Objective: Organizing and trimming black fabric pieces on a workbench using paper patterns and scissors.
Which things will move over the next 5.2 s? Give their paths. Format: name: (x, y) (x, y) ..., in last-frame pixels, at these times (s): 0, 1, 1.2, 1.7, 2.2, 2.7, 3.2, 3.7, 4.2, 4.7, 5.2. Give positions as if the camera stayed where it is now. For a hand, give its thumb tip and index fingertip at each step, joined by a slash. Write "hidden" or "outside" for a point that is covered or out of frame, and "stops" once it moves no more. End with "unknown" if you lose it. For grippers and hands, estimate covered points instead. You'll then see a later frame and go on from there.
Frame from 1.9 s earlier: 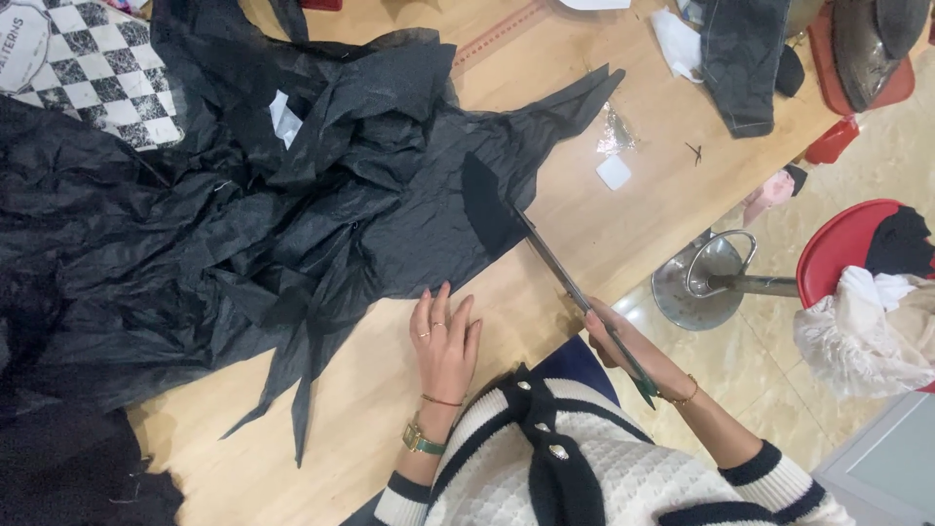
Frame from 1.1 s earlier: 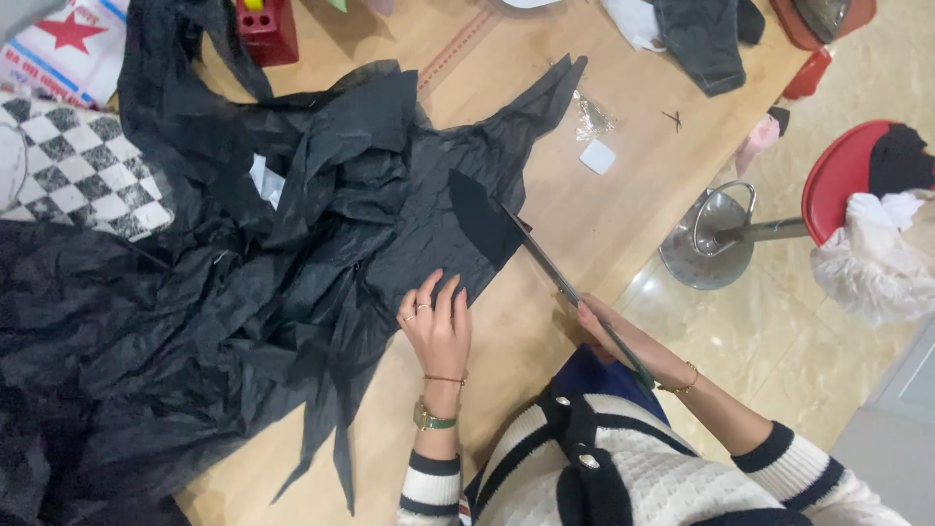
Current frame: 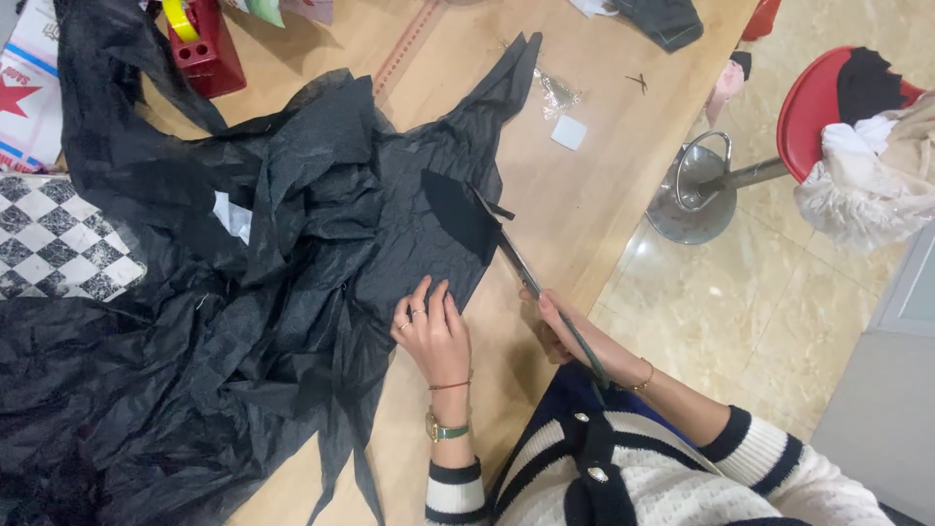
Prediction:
large green-handled scissors: (536, 291) (517, 304) (513, 302) (515, 301) (511, 292) (530, 284) (572, 223) (564, 192) (560, 192) (560, 190) (546, 189)
large crumpled black fabric sheet: (241, 300) (229, 305) (229, 306) (228, 306) (230, 306) (233, 305) (240, 301) (242, 310) (242, 314) (240, 317) (239, 322)
right hand: (541, 294)/(516, 306) (519, 296)/(495, 334) (514, 295)/(509, 343) (511, 294)/(507, 343) (511, 280)/(505, 335) (527, 274)/(523, 321) (575, 223)/(582, 253) (564, 188)/(574, 216) (556, 189)/(553, 214) (558, 190)/(556, 215) (544, 191)/(548, 215)

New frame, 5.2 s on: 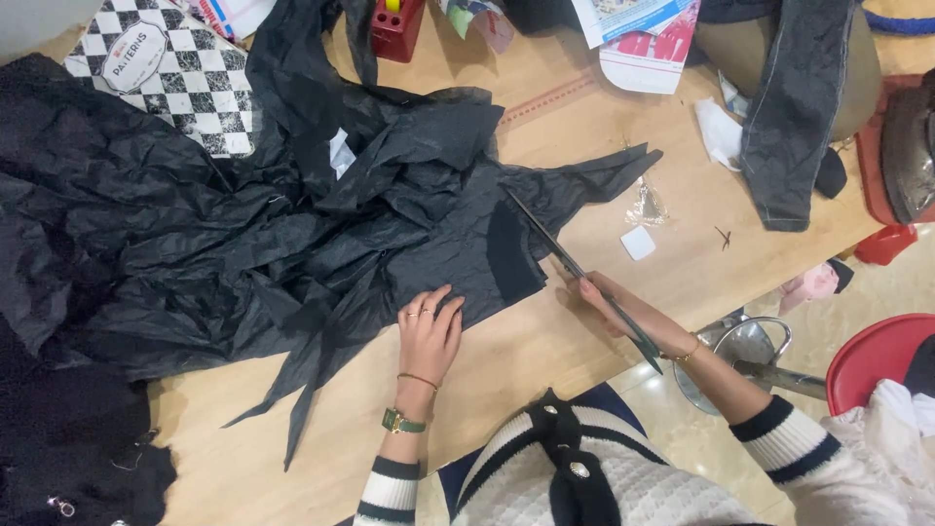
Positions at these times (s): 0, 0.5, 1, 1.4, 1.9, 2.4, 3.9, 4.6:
large green-handled scissors: (580, 275) (610, 320) (608, 435) (565, 427) (542, 408) (530, 404) (485, 362) (461, 338)
large crumpled black fabric sheet: (285, 229) (282, 234) (283, 227) (281, 225) (279, 226) (278, 231) (267, 225) (270, 218)
left hand: (458, 314)/(464, 302) (463, 317)/(466, 305) (477, 326)/(474, 313) (478, 328)/(472, 310) (472, 325)/(471, 312) (465, 322)/(469, 316) (431, 301)/(433, 299) (419, 289)/(421, 285)
right hand: (576, 275)/(570, 297) (617, 318)/(599, 350) (620, 449)/(582, 414) (568, 432)/(546, 412) (520, 419)/(531, 379) (509, 407)/(518, 373) (486, 359)/(465, 377) (467, 337)/(439, 345)

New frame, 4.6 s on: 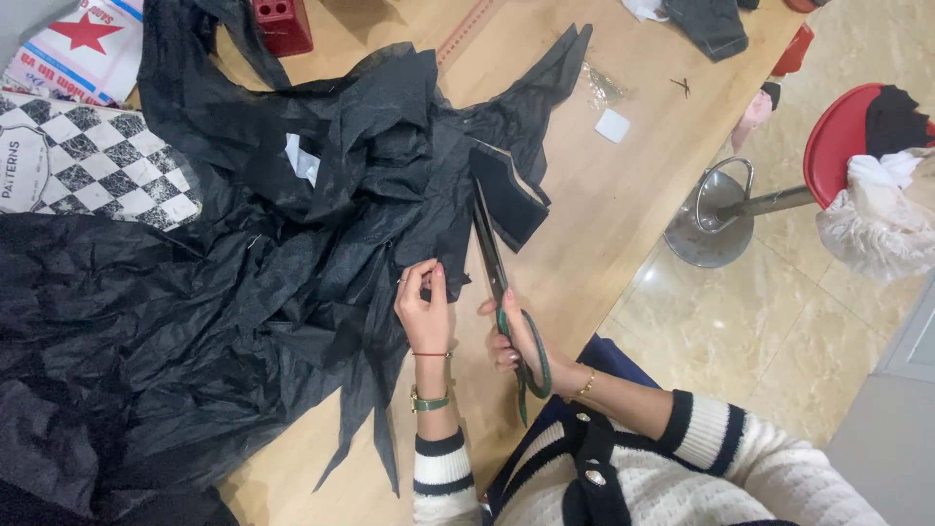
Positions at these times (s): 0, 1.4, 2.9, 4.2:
large green-handled scissors: (500, 292) (468, 258) (698, 131) (673, 26)
large crumpled black fabric sheet: (263, 263) (266, 260) (279, 272) (279, 272)
small curved black fabric piece: (507, 197) (507, 197) (507, 197) (529, 189)
left hand: (437, 268)/(437, 263) (425, 264)/(425, 271) (491, 253)/(480, 243) (534, 207)/(514, 210)
right hand: (507, 287)/(481, 311) (469, 248)/(444, 271) (680, 153)/(687, 136) (690, 61)/(695, 11)

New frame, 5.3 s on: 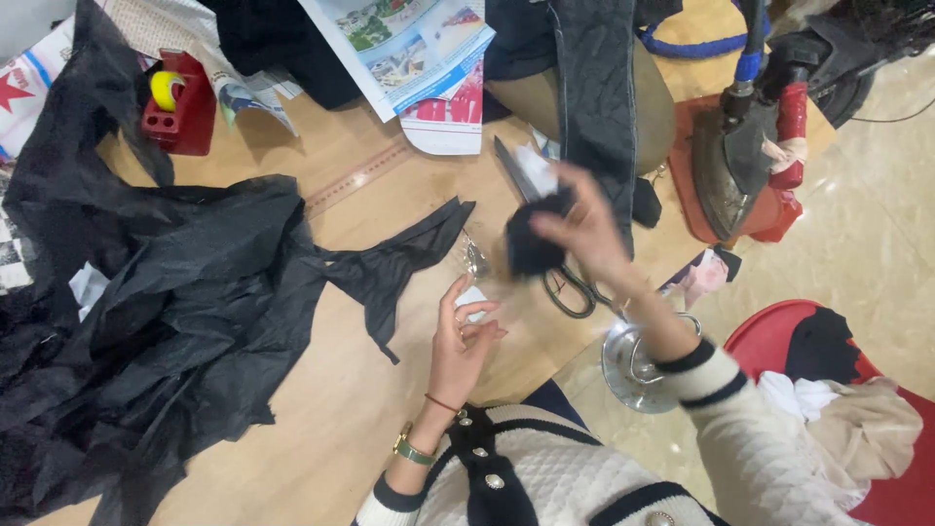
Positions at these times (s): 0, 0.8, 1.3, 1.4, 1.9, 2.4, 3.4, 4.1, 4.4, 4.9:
large crumpled black fabric sheet: (161, 321) (154, 341) (151, 310) (147, 328) (134, 321) (226, 349) (260, 374) (270, 426) (346, 428) (393, 497)
small curved black fabric piece: (536, 237) (563, 118) hidden hidden hidden hidden hidden hidden hidden hidden
left hand: (494, 321)/(468, 278) (289, 421)/(247, 422) outside (157, 524)/outside outside (212, 525)/(197, 503) (208, 521)/(170, 506) outside/(220, 525) outside outside
right hand: (537, 220)/(548, 170) (436, 273)/(419, 240) (274, 243)/(234, 233) (180, 277)/(135, 263) (212, 393)/(141, 396) (260, 457)/(218, 460) (251, 433)/(257, 405) (190, 515)/(165, 430) (361, 445)/(324, 407) (365, 525)/(341, 497)

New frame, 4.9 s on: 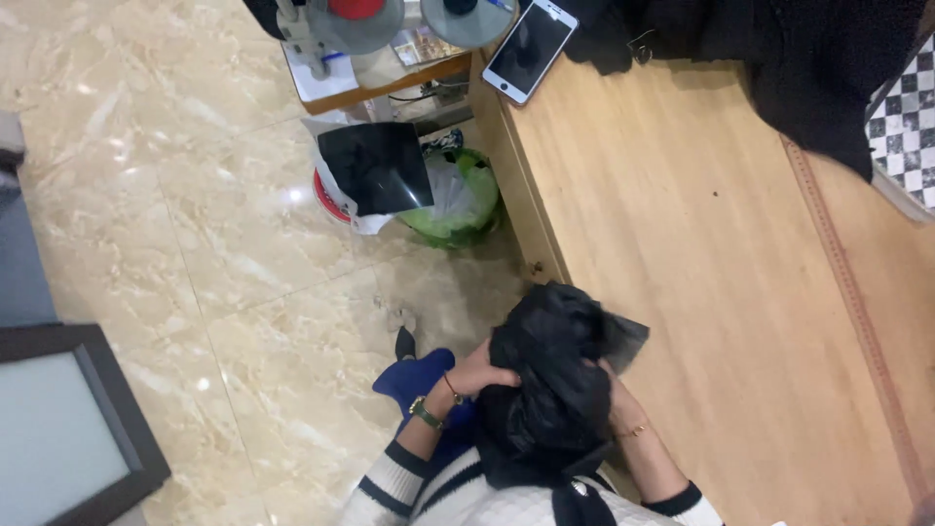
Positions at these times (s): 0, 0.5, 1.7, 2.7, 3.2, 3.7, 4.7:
large crumpled black fabric sheet: (552, 377) (447, 325) (463, 207) (436, 238) (447, 237) stops
blue floral fabric: (443, 143) (443, 143) (443, 143) (443, 143) (443, 143) (439, 179) (411, 346)
wooden drawer: (533, 219) (533, 219) hidden hidden hidden hidden (518, 281)
green plastic trash bag: (456, 202) (456, 202) (446, 217) (451, 231) stops
left hand: (529, 373)/(520, 309) (437, 292)/(442, 290) (438, 258)/(438, 261) (404, 234)/(407, 233) (422, 222)/(422, 214) (391, 244)/(395, 245) (399, 338)/(392, 333)
right hand: (566, 365)/(578, 338) (451, 361)/(451, 331) (458, 226)/(461, 228) (434, 256)/(439, 227) (523, 298)/(533, 291) (499, 286)/(506, 272) (543, 364)/(563, 352)

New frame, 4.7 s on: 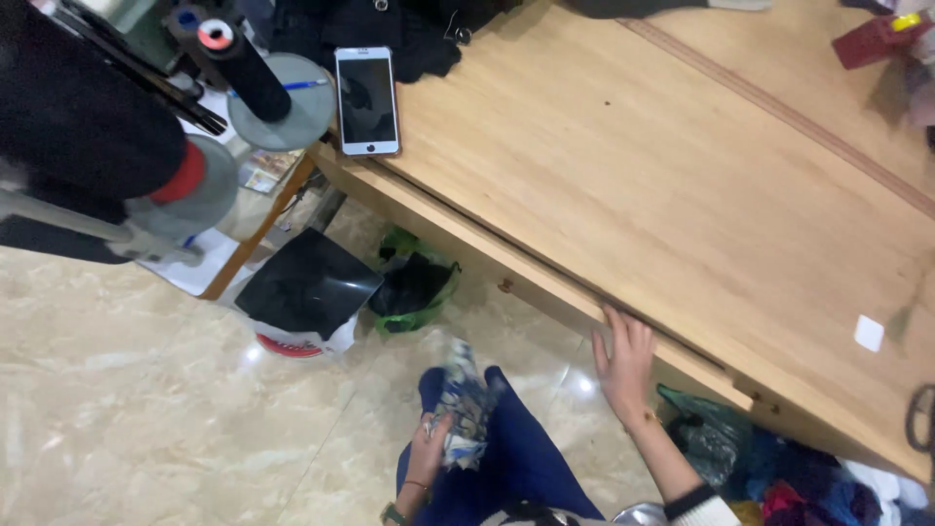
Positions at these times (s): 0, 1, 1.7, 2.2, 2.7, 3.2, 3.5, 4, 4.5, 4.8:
folded beige cloth: hidden (419, 226) (398, 218) (407, 209) (409, 204) (848, 276) (812, 204) (731, 104) stops
blue floral fabric: (462, 409) (407, 445) (403, 449) (402, 448) (404, 445) (434, 398) (462, 336) (527, 289) (629, 130) (703, 14)
wooden drawer: (519, 278) (450, 377) (450, 370) (446, 367) (442, 376) (471, 336) (485, 288) hidden hidden hidden
white square tailor's chalk: (869, 333) (869, 333) (869, 333) (869, 333) (869, 333) (869, 333) (869, 333) (869, 333) (868, 316) (916, 328)
left hand: (447, 414)/(436, 414) (403, 397)/(385, 394) (398, 407)/(387, 406) (399, 404)/(389, 406) (393, 401)/(388, 403) (411, 353)/(406, 358) (439, 282)/(433, 298) (550, 250)/(530, 241) unknown
right hand: (596, 331)/(605, 306) (533, 492)/(543, 488) (385, 285)/(395, 213) (418, 264)/(407, 215) (471, 237)/(476, 221) (656, 178)/(647, 161) (822, 116)/(800, 100) (910, 252)/(909, 260) (862, 316)/(892, 310) (927, 326)/(932, 329)

